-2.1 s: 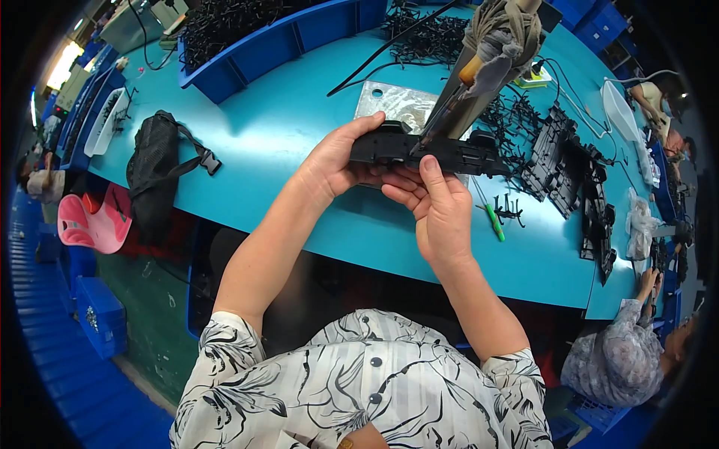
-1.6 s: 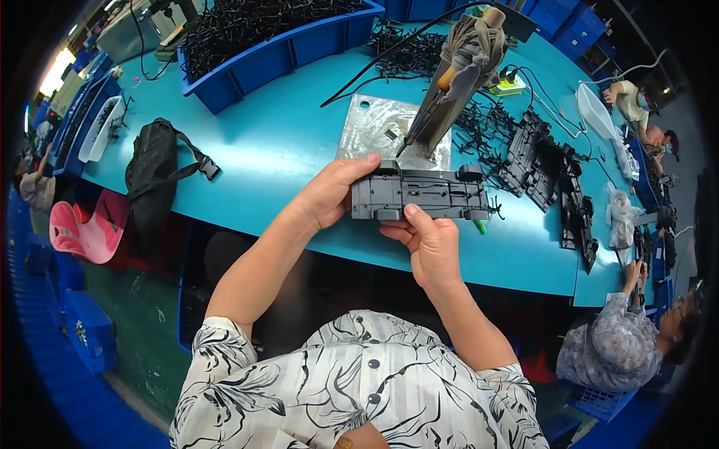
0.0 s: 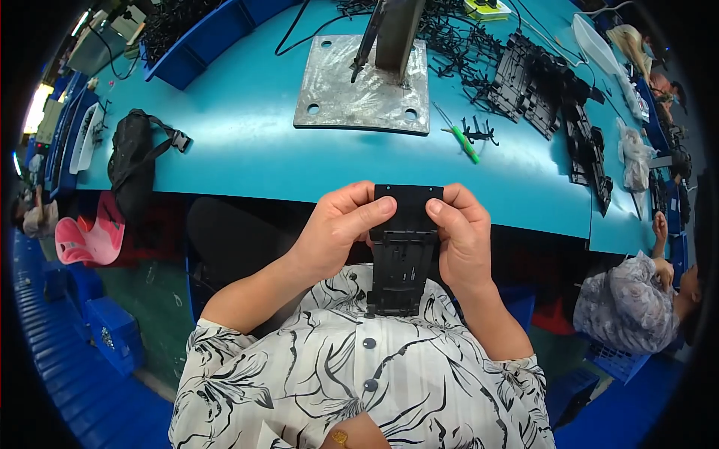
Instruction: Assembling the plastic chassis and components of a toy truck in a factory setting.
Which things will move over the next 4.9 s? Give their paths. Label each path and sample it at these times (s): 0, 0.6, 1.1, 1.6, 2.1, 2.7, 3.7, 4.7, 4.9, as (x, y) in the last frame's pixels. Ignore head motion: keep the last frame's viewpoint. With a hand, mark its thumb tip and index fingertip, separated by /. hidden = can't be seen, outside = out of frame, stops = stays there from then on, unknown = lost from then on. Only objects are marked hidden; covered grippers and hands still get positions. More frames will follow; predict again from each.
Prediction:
black toy truck chassis: (402, 249) (403, 257) (400, 256) (390, 221) (389, 216) (381, 227) (360, 207) (342, 167) (342, 166)
left hand: (385, 200)/(394, 207) (388, 205)/(400, 205) (386, 210)/(396, 209) (374, 204)/(380, 183) (368, 203)/(377, 175) (357, 184)/(371, 172) (337, 139)/(347, 139) (339, 82)/(354, 92) (339, 80)/(353, 92)
right hand: (433, 201)/(432, 205) (432, 210)/(441, 214) (424, 214)/(427, 211) (398, 207)/(417, 183) (382, 225)/(396, 172) (415, 194)/(394, 170) (402, 156)/(385, 147) (406, 108)/(388, 115) (406, 109)/(388, 115)

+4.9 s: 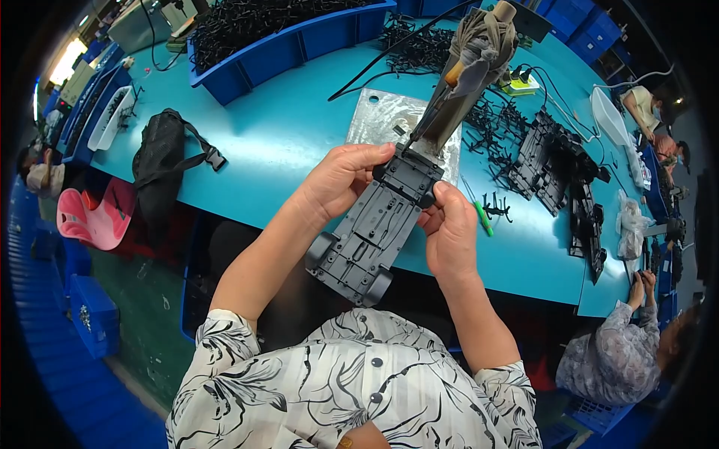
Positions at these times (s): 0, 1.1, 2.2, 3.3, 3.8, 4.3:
black toy truck chassis: (377, 226) (369, 222) (369, 223) (368, 223) (365, 221) (357, 225)
left hand: (389, 146)/(398, 158) (386, 135)/(397, 156) (388, 139)/(397, 160) (387, 137)/(396, 158) (382, 136)/(392, 157) (361, 149)/(372, 163)
right hand: (443, 184)/(425, 186) (442, 180)/(424, 185) (440, 187)/(421, 191) (438, 185)/(423, 188) (436, 181)/(421, 184) (418, 181)/(404, 183)

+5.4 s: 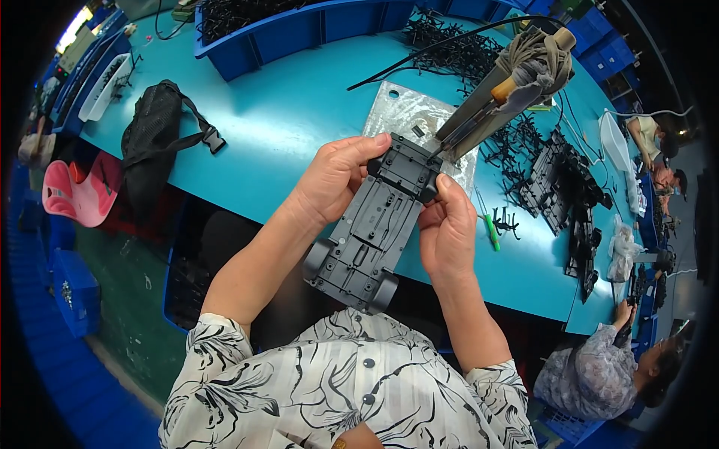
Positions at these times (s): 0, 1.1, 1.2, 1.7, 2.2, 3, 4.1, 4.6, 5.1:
black toy truck chassis: (376, 222) (374, 220) (374, 219) (372, 219) (375, 218) (375, 220) (383, 246) (385, 274) (353, 261)
left hand: (382, 135)/(392, 148) (382, 132)/(391, 149) (383, 133)/(393, 149) (381, 130)/(392, 147) (380, 131)/(393, 147) (384, 131)/(395, 149) (401, 185)/(399, 189) (416, 217)/(406, 224) (383, 180)/(389, 188)
right hand: (447, 178)/(427, 174) (444, 174)/(428, 170) (445, 174)/(429, 171) (445, 174)/(428, 172) (445, 172)/(428, 170) (446, 174)/(429, 173) (442, 209)/(434, 208) (439, 236)/(434, 240) (469, 252)/(450, 247)

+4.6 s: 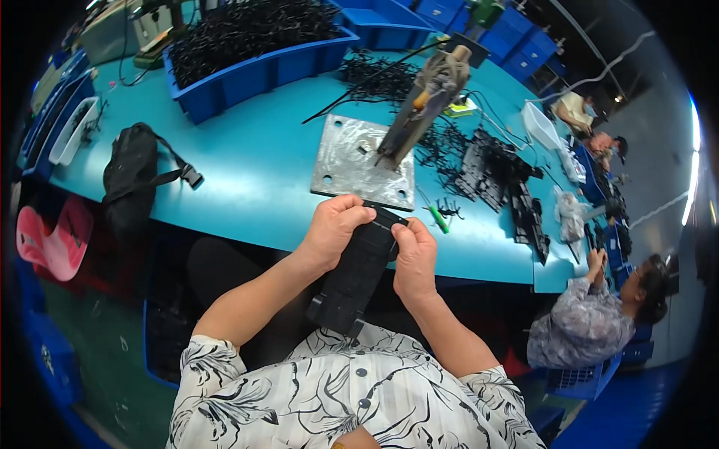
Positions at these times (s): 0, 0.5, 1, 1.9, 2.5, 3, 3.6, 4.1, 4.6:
black toy truck chassis: (357, 269) (327, 260) (231, 170) stops
black toy truck chassis: (511, 163) (511, 163) (511, 163) (527, 159) (496, 170) (513, 177) (427, 277) (395, 262) (398, 261)
small black pronged plastic part: (448, 210) (448, 210) (448, 210) (448, 210) (448, 210) (448, 210) (448, 210) (453, 211) (461, 226)
left hand: (373, 212)/(366, 219) (341, 190)/(346, 197) (217, 121)/(220, 127) (197, 145)/(190, 139) (262, 199)/(260, 184) (339, 245)/(344, 232) (399, 287)/(402, 275) (371, 284)/(370, 273) (380, 276)/(381, 272)
right hand: (395, 226)/(392, 230) (423, 234)/(406, 236) (477, 197)/(482, 193) (511, 152)/(519, 148) (491, 206)/(488, 182) (539, 200)/(542, 191) (472, 214)/(468, 207) (459, 215)/(455, 217) (469, 229)/(467, 221)

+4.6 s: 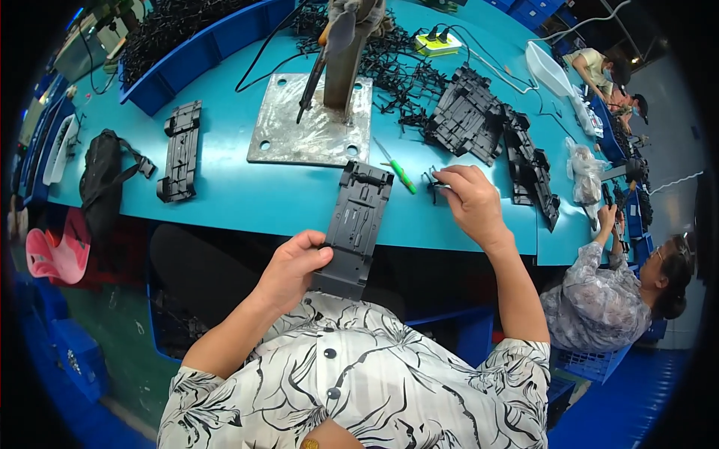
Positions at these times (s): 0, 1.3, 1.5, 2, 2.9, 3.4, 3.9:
black toy truck chassis: (353, 230) (361, 223) (362, 224) (368, 226) (367, 231) (373, 226) (368, 221)
small black pronged plastic part: (435, 185) (356, 266) (364, 268) (366, 276) (364, 281) hidden hidden
left hand: (329, 250)/(332, 244) (347, 249)/(342, 251) (351, 249)/(344, 252) (355, 259)/(351, 259) (355, 269)/(349, 266) (364, 266)/(363, 255) (359, 259)/(360, 250)
right hand: (447, 188)/(444, 179) (364, 274)/(356, 263) (368, 277)/(378, 260) (379, 269)/(381, 273) (376, 270)/(381, 277) stops

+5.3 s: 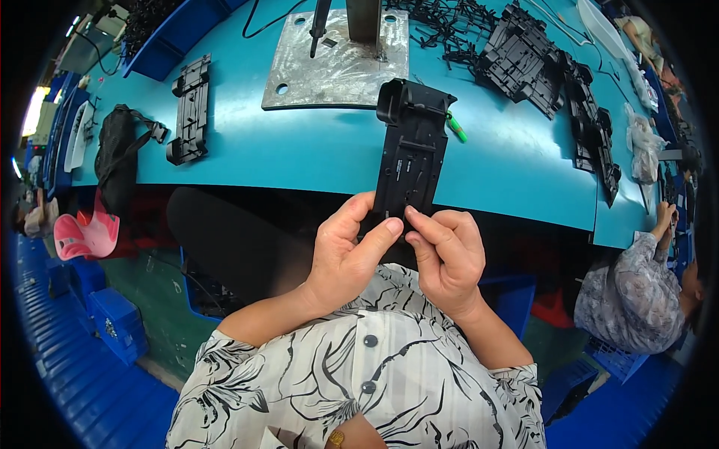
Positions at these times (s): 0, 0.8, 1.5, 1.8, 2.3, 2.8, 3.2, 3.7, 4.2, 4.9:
black toy truck chassis: (409, 166) (413, 161) (426, 164) (475, 188) (443, 170) (411, 157) (376, 114) (353, 79) (353, 76) (354, 73)
left hand: (395, 224)/(401, 201) (410, 233)/(411, 199) (416, 247)/(415, 202) (428, 246)/(444, 199) (382, 193)/(399, 179) (346, 159)/(365, 167) (310, 100)/(336, 111) (289, 54)/(320, 68) (290, 46)/(321, 61) (288, 43)/(321, 55)
right hand: (409, 235)/(416, 211) (423, 226)/(425, 210) (423, 219)/(428, 217) (442, 233)/(437, 208) (457, 192)/(433, 178) (427, 170)/(401, 161) (382, 132)/(363, 122) (350, 96)/(337, 89) (348, 92)/(344, 79) (349, 89)/(345, 76)

